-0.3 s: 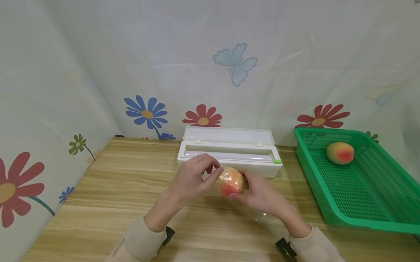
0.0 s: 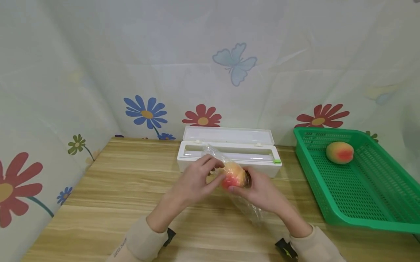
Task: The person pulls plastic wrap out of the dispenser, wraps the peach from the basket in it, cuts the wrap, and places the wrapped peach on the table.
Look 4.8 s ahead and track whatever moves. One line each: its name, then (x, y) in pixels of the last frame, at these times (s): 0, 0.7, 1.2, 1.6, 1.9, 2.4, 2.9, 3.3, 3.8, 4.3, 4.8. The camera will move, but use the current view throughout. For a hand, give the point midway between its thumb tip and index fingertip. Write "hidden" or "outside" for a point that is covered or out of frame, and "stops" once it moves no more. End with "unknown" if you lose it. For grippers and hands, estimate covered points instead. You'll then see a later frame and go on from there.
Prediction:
peach in plastic wrap: (233, 177) (232, 176) (230, 175) (229, 176) (228, 177) (227, 178) (224, 176) (213, 163) (216, 163) (221, 167) (225, 170)
left hand: (228, 172) (228, 164) (231, 167) (233, 173) (232, 173) (231, 176) (230, 173) (219, 159) (221, 159) (226, 162) (230, 167)

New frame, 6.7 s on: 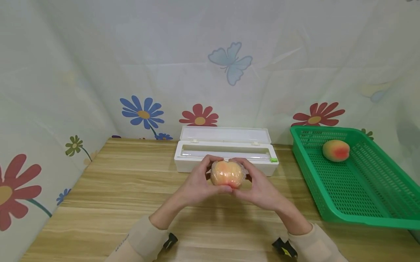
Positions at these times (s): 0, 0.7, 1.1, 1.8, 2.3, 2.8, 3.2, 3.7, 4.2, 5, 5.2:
peach in plastic wrap: (227, 175) (231, 173) (234, 168) (232, 164) (222, 172) (186, 159) (153, 152) (133, 156) (123, 158) stops
left hand: (231, 173) (229, 162) (225, 161) (227, 161) (228, 171) (193, 156) (160, 148) (139, 150) (131, 153) (162, 145) (183, 148)
right hand: (231, 174) (236, 170) (241, 164) (238, 161) (227, 172) (237, 173) (244, 169) (247, 168) (249, 166) (256, 159) (256, 158)

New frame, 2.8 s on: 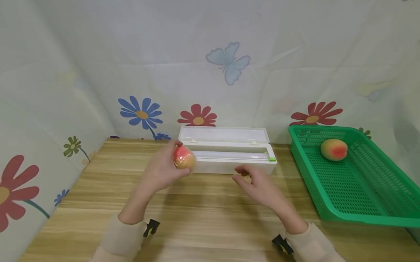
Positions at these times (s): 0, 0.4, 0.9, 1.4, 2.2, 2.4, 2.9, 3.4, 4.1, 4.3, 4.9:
peach in plastic wrap: (184, 159) (152, 153) (132, 156) (121, 158) stops
left hand: (191, 156) (159, 149) (138, 151) (129, 153) (160, 145) (182, 148) (194, 157) (194, 155) (193, 151) (193, 150) (193, 146)
right hand: (236, 172) (243, 169) (245, 168) (247, 166) (254, 159) (255, 157) (256, 160) (256, 159) (258, 154) (260, 152) (263, 148)

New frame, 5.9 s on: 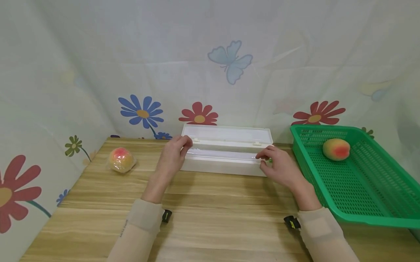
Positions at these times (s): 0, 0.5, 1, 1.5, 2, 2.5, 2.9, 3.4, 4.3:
left hand: (195, 145) (194, 146) (193, 145) (193, 142) (192, 139) (192, 137) (191, 136) (190, 135) (187, 135)
right hand: (261, 159) (264, 153) (267, 149) (269, 146) (270, 145) (272, 144) (273, 143) (275, 142) (277, 142)

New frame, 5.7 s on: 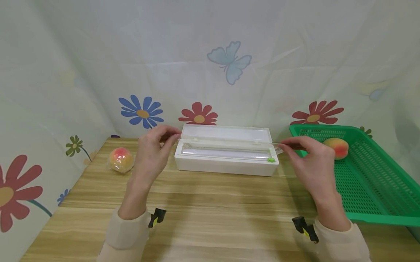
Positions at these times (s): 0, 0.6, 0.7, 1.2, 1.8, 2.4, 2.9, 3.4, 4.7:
clear plastic wrap sheet: (228, 147) (229, 149) (228, 150) (227, 160) (225, 175) (224, 183) stops
left hand: (184, 135) (182, 138) (182, 141) (182, 157) (180, 182) (183, 193) (187, 197) (186, 198) (195, 163)
right hand: (283, 144) (286, 147) (284, 149) (281, 167) (273, 198) (269, 206) (264, 203) (268, 205) (272, 166)

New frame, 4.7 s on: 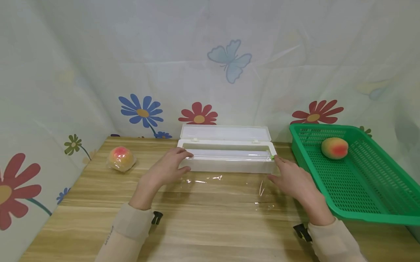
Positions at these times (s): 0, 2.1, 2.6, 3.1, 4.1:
yellow and red peach: (335, 148) hidden (333, 149) (332, 150) (330, 139)

